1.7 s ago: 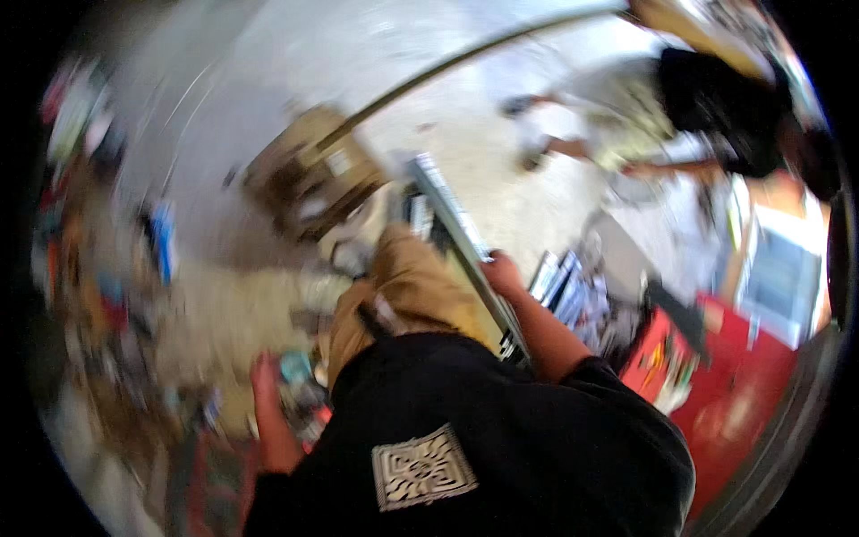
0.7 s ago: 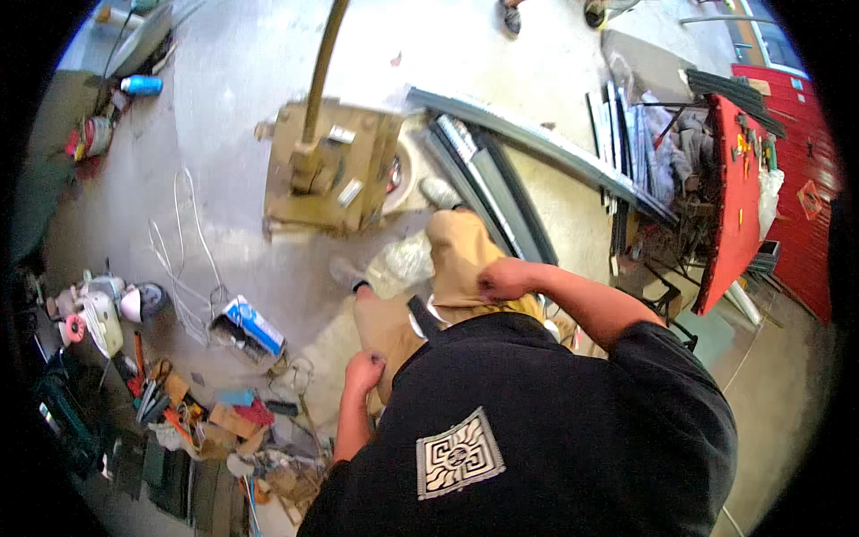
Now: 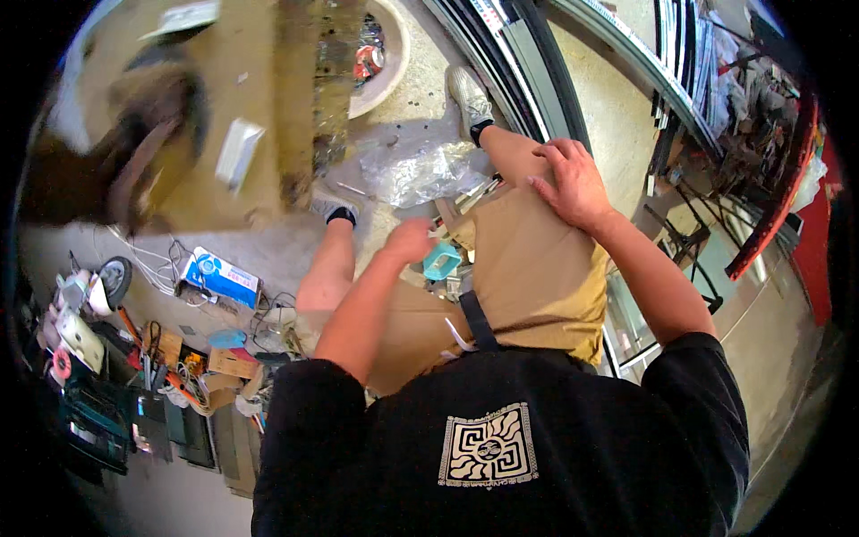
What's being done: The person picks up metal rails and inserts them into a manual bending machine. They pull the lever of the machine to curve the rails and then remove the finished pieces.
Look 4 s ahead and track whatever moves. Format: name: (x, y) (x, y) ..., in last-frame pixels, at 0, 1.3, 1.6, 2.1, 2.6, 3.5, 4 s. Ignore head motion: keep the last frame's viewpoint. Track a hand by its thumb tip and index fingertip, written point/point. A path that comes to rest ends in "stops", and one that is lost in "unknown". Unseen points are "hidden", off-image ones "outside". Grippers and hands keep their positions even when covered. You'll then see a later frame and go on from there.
bundle of long grey metal rails: (644, 64) (644, 64) (644, 64) (644, 64) (644, 64) (589, 3) outside
left hand: (437, 240)/(432, 227) (418, 214)/(421, 200) (412, 150)/(411, 131) (377, 180)/(371, 159) (395, 184)/(390, 164) (406, 171)/(397, 152) (416, 172)/(408, 149)
right hand: (538, 178)/(544, 154) (516, 147)/(521, 118) (501, 142)/(519, 114) (579, 103)/(597, 92) (564, 63)/(584, 47) outside outside

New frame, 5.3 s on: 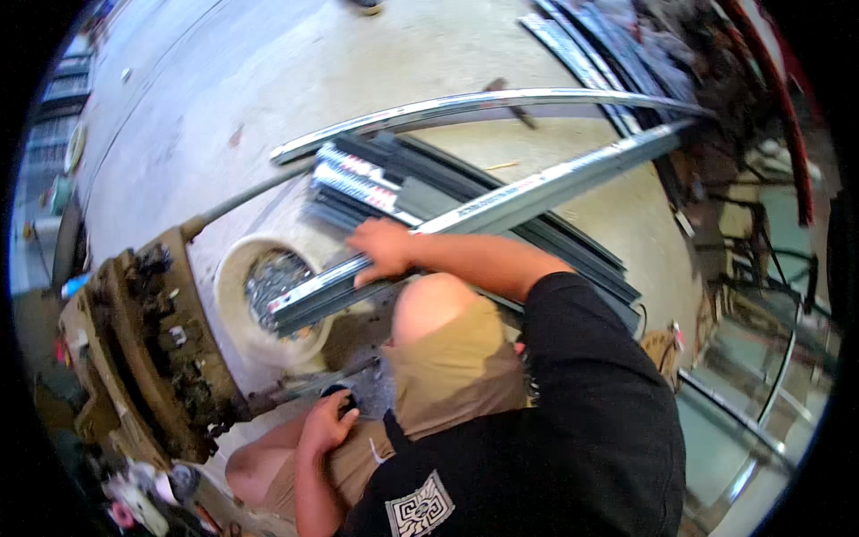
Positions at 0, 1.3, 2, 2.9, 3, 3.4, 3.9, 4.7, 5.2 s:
bundle of long grey metal rails: (507, 207) (393, 326) stops
single long metal rail with white printed film: (503, 98) (451, 72) (461, 237) (444, 216) (440, 212) (421, 218) (435, 238) (311, 298) (316, 304)
left hand: (356, 410)/(347, 392) (348, 405)/(340, 401) (312, 431)/(298, 349) (318, 306)/(331, 282) (311, 294)/(329, 275) (308, 284)/(329, 270) (352, 330)/(352, 312) (338, 315)/(351, 299) (339, 317)/(351, 302)
right hand: (367, 281)/(352, 243) (433, 85)/(427, 63) (470, 293)/(487, 237) (473, 160)/(475, 152) (463, 162)/(465, 155) (381, 220)/(382, 205) (196, 352)/(166, 345) (173, 343)/(160, 338) (170, 336)/(148, 332)

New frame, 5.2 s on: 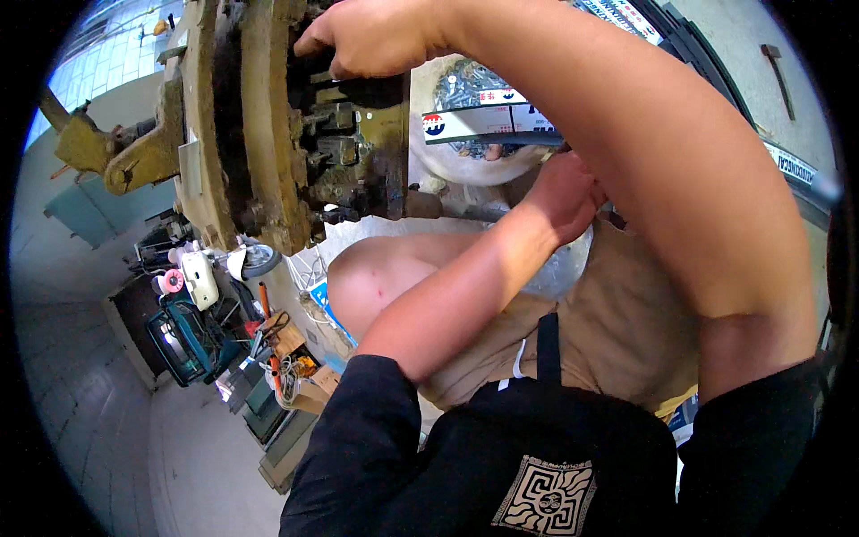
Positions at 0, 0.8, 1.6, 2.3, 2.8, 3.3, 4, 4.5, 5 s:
single long metal rail with white printed film: (544, 124) (522, 120) (532, 121) (514, 121) (654, 125) (714, 129) (604, 125) (559, 120) (598, 151)
left hand: (610, 139)/(629, 131) (610, 135)/(630, 128) (612, 144)/(632, 134) (619, 138)/(632, 122) (611, 118)/(621, 122) (620, 142)/(638, 123) (633, 111)/(650, 118) (642, 112)/(652, 92) (632, 133)/(643, 107)
right hand: (343, 63)/(307, 61) (328, 65)/(291, 65) (339, 78)/(318, 80) (358, 80)/(350, 78) outside/(448, 1) (352, 86)/(340, 78) (361, 57)/(333, 60) (348, 49)/(337, 36) (375, 51)/(380, 54)

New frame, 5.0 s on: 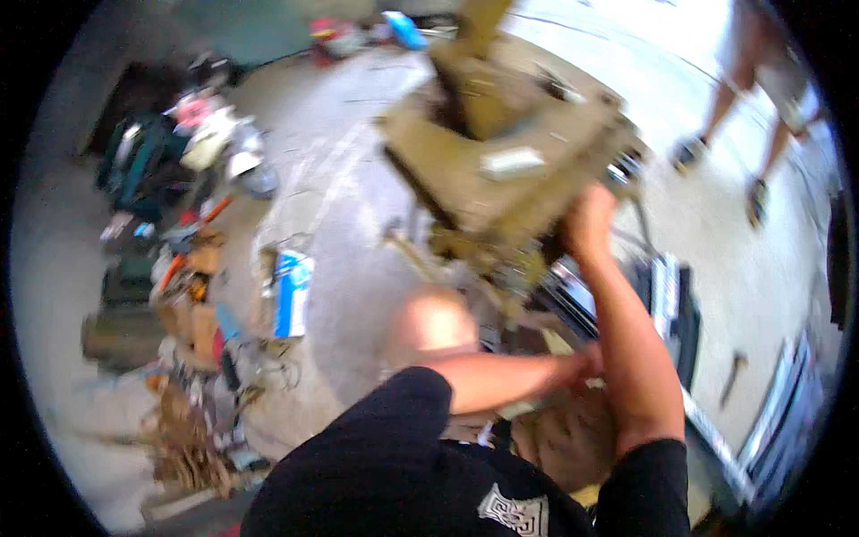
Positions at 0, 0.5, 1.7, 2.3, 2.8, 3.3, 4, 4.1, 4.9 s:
single long metal rail with white printed film: (604, 352) (693, 393) (724, 371) (712, 357) (720, 354) (711, 358) stops
left hand: (632, 356)/(644, 347) (654, 334)/(655, 342) (695, 273)/(688, 290) (661, 251)/(657, 268) (653, 232)/(653, 249) (640, 221)/(640, 241) (639, 223)/(638, 245) stops
right hand: (570, 200)/(569, 203) (772, 312)/(782, 299) (759, 447)/(758, 435) (757, 423)/(753, 417) (765, 419)/(761, 413) (754, 413)/(749, 410) stops

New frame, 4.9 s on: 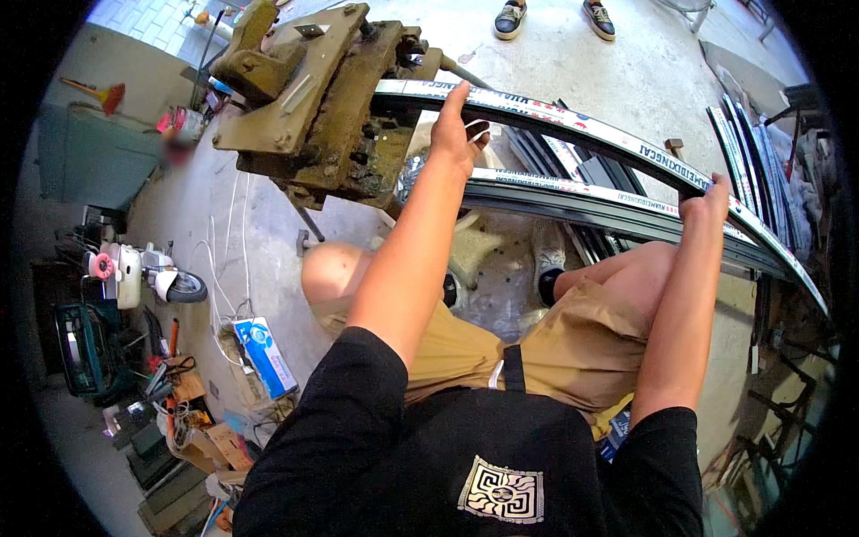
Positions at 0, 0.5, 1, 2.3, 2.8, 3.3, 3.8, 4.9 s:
single long metal rail with white printed film: (620, 141) (633, 180) (624, 183) (607, 170) (607, 168) (612, 171) (612, 171) (605, 161)
left hand: (462, 83)/(473, 97) (466, 108)/(474, 113) (451, 116)/(462, 121) (420, 109)/(439, 109) (420, 107)/(439, 111) (419, 106)/(439, 113) (416, 105)/(437, 114) (418, 103)/(444, 119)
right hand: (716, 168)/(708, 172) (745, 217)/(740, 220) (737, 214)/(732, 215) (720, 200)/(713, 202) (716, 198)/(709, 202) (714, 199)/(709, 203) (715, 199)/(708, 201) (737, 193)/(725, 197)

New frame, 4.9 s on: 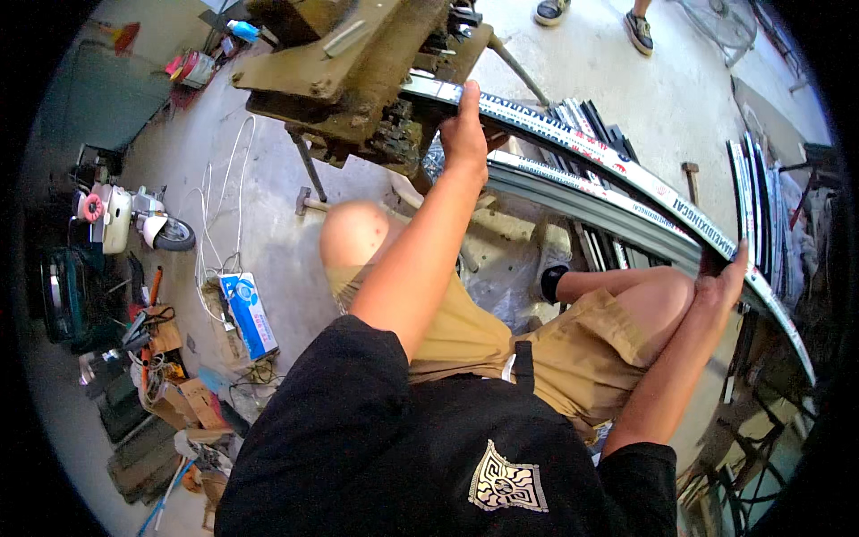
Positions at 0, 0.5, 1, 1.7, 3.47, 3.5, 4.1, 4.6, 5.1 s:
single long metal rail with white printed film: (638, 180) (636, 178) (678, 203) (643, 197) (704, 233) (690, 222) (649, 211) (640, 223) (629, 179)
left hand: (470, 81)/(489, 102) (474, 80)/(489, 107) (563, 80)/(535, 83) (541, 93)/(513, 95) (541, 157)/(549, 115) (530, 157)/(536, 114) (542, 180)/(552, 145) (526, 183)/(540, 155) (432, 212)/(424, 210)
right hand: (746, 238)/(734, 238) (751, 238)/(737, 235) (764, 257)/(746, 243) (739, 242)/(718, 232) (747, 253)/(726, 231) (740, 242)/(719, 223) (754, 267)/(740, 254) (745, 265)/(728, 256) (748, 244)/(736, 241)

